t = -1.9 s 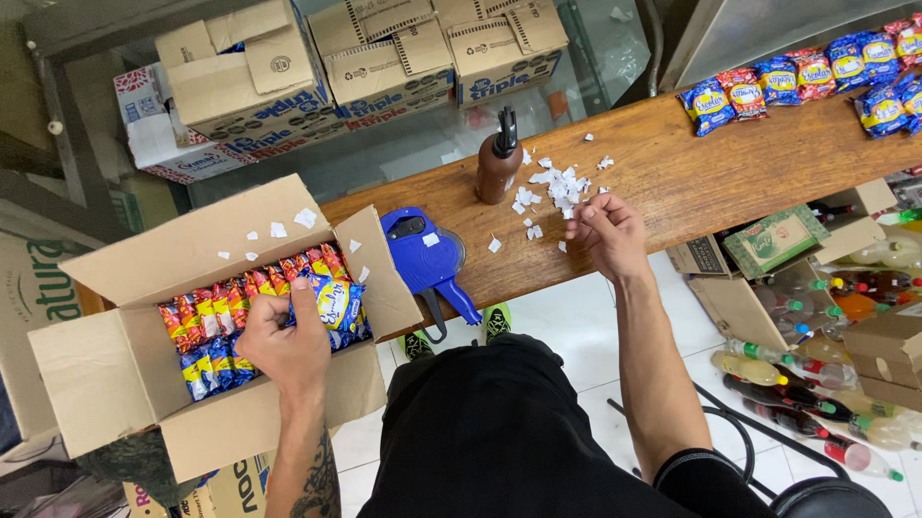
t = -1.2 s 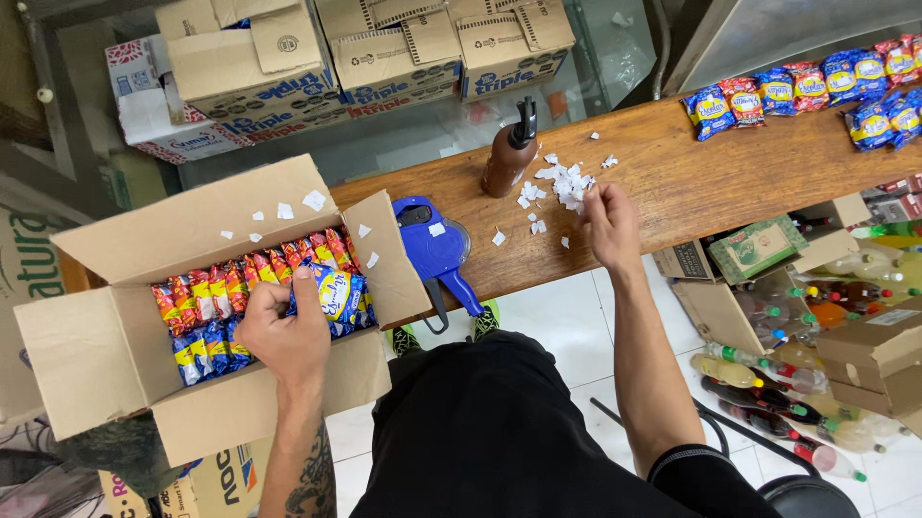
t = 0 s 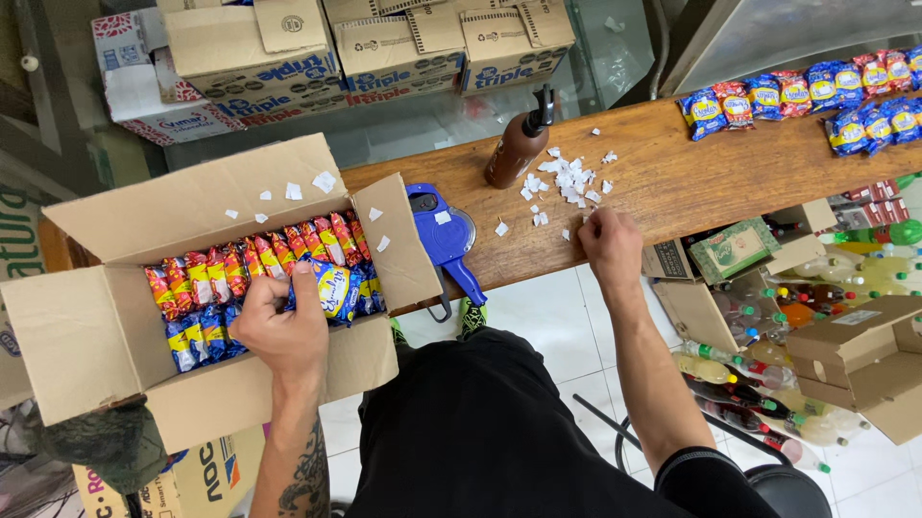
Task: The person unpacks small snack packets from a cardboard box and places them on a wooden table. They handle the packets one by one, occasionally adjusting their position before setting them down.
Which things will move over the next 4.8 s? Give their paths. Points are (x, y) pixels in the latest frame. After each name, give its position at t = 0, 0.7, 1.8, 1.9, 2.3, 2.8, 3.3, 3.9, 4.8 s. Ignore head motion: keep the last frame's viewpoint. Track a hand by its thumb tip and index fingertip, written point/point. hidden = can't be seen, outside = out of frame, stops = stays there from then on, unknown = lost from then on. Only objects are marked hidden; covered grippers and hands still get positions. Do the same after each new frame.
blue and yellow snack packet: (333, 289) (325, 288) (306, 296) (304, 300) (313, 302) (310, 308) (306, 299) (314, 296) (332, 294)
left hand: (294, 261)/(298, 297) (284, 261)/(289, 297) (274, 269)/(274, 306) (270, 270)/(268, 307) (277, 269)/(279, 298) (286, 274)/(292, 287) (285, 274)/(290, 281) (288, 275)/(296, 283) (298, 271)/(309, 281)
right hand: (592, 223)/(596, 221) (601, 213)/(602, 212) (537, 188)/(523, 204) (500, 199)/(500, 212) (373, 235)/(392, 241) (327, 293)/(315, 293) (320, 301)/(308, 302) (337, 297)/(331, 294) (356, 295)/(354, 294)

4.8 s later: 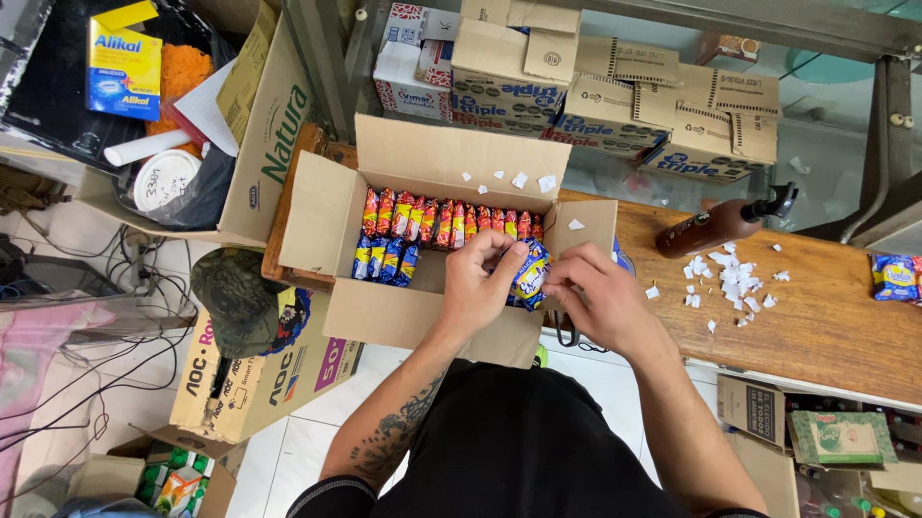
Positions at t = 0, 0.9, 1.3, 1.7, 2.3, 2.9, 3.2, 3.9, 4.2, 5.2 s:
blue and yellow snack packet: (532, 273) (544, 272) (546, 271) (549, 271) (547, 269) (550, 271) (549, 271) (550, 268) (549, 269) (556, 266)
left hand: (522, 242)/(518, 254) (545, 237)/(539, 246) (543, 237)/(537, 245) (551, 238)/(544, 246) (542, 233)/(538, 245) (550, 235)/(546, 244) stops
right hand: (548, 284)/(549, 282) (572, 265)/(570, 275) (567, 269)/(565, 271) (567, 265)/(568, 273) (570, 272)/(574, 281) (570, 260)/(571, 273) (571, 262)/(575, 271) (570, 261)/(570, 270) (577, 259)/(579, 272) (584, 271)/(583, 265)

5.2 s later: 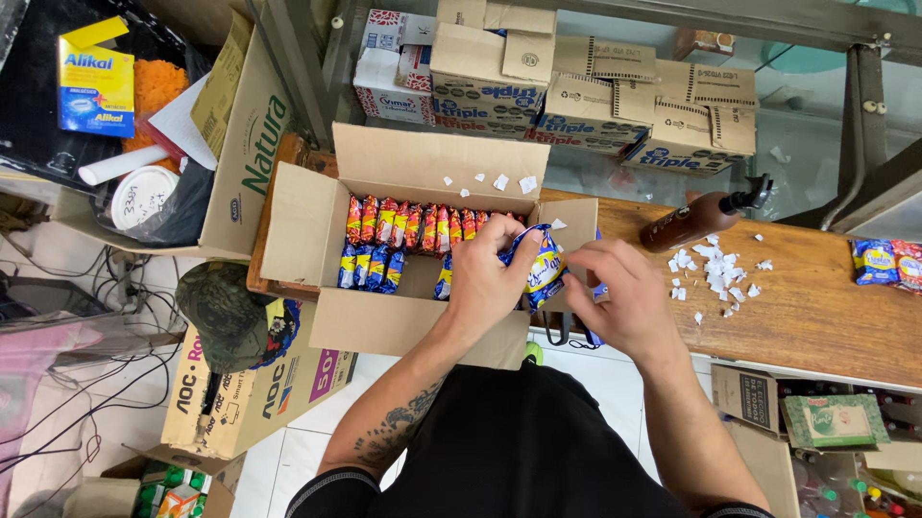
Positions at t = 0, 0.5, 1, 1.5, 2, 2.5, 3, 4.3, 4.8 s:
blue and yellow snack packet: (540, 266) (547, 265) (545, 258) (555, 246) (555, 252) (556, 238) (559, 241) (565, 247) (569, 249)
left hand: (537, 234)/(528, 241) (557, 250)/(536, 240) (555, 267)/(548, 226) (548, 263)/(546, 216) (559, 280)/(549, 230) (550, 258)/(526, 255) (547, 262)/(525, 271) (553, 271)/(525, 266) (555, 278)/(528, 259)
right hand: (568, 270)/(566, 265) (575, 264)/(570, 268) (572, 269)/(575, 268) (572, 264)/(569, 259) (573, 254)/(574, 253) (562, 261)/(557, 265) (579, 260)/(576, 268) (584, 259)/(580, 260) (613, 276)/(593, 252)

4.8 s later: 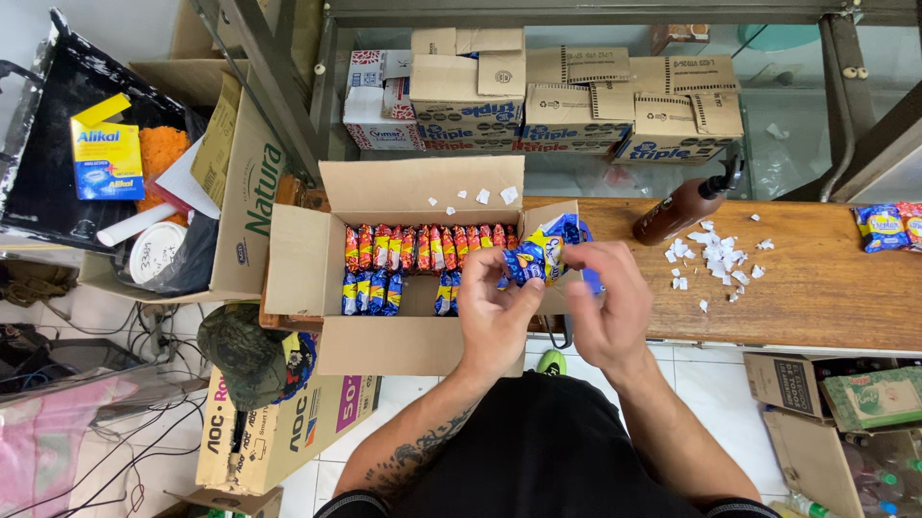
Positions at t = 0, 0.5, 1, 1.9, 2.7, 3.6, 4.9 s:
blue and yellow snack packet: (545, 252) (548, 251) (578, 256) (679, 280) (744, 301) outside hidden
left hand: (538, 282)/(510, 266) (540, 282)/(521, 280) (565, 278)/(544, 278) (665, 295)/(641, 290) (726, 295)/(712, 278) (669, 342)/(665, 337) (406, 300)/(393, 291)
right hand: (585, 273)/(566, 252) (566, 262)/(559, 262) (635, 257)/(624, 261) (730, 311)/(737, 298) (770, 333)/(804, 289) outside (500, 281)/(493, 265)

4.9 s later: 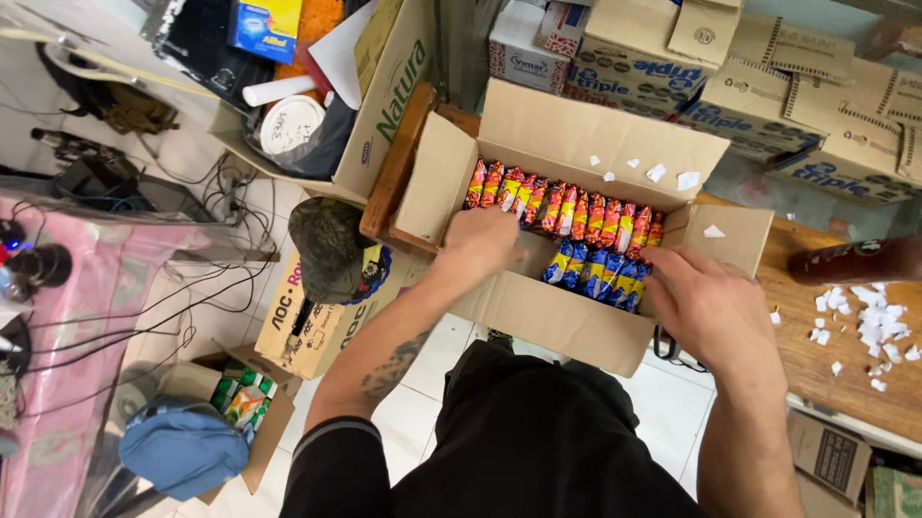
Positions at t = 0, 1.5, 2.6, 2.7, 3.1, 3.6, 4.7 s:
left hand: (524, 257)/(509, 242) (555, 249)/(552, 229) (525, 263)/(548, 238) (537, 268)/(549, 236) (552, 255)/(546, 240) (554, 256)/(548, 241) (547, 259)/(558, 253)
right hand: (654, 277)/(651, 257) (578, 250)/(575, 249) (614, 270)/(599, 289) (617, 262)/(600, 285) (614, 252)/(594, 260) (596, 246)/(594, 245) (580, 261)/(587, 251)

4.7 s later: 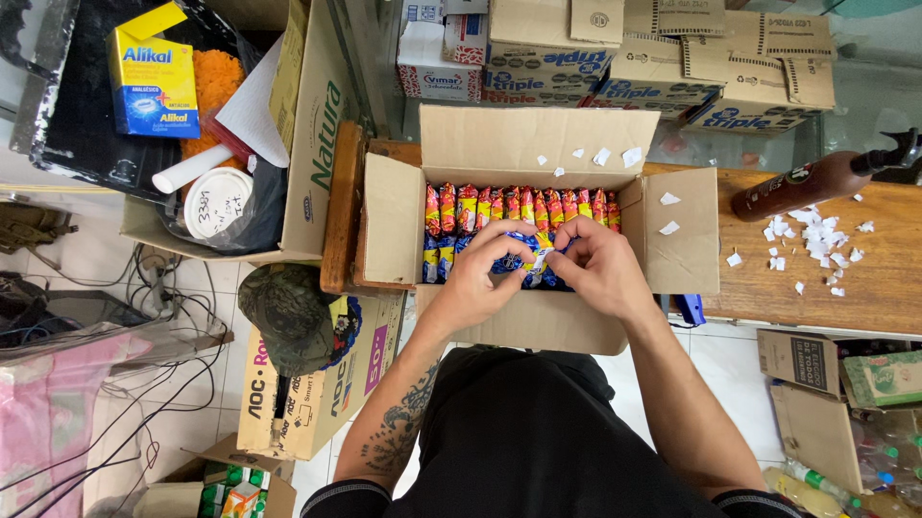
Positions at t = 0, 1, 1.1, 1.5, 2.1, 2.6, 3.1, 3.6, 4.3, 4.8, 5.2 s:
blue and yellow snack packet: (527, 256) (527, 258) (526, 261) (529, 263) (528, 258) (524, 283) (529, 276) (528, 282) stops
left hand: (523, 269)/(534, 261) (529, 271)/(539, 260) (533, 274)/(542, 260) (545, 281)/(540, 248) (539, 281)/(529, 232) (532, 254)/(534, 236) (528, 247)/(532, 242) (524, 246)/(529, 248) stops
right hand: (553, 260)/(557, 249) (559, 250)/(563, 250) (560, 250)/(564, 250) (563, 247)/(562, 256) (564, 240)/(559, 242) (540, 260)/(533, 255) (540, 261)/(535, 256) (545, 262)/(538, 259) (538, 268)/(544, 273) stops

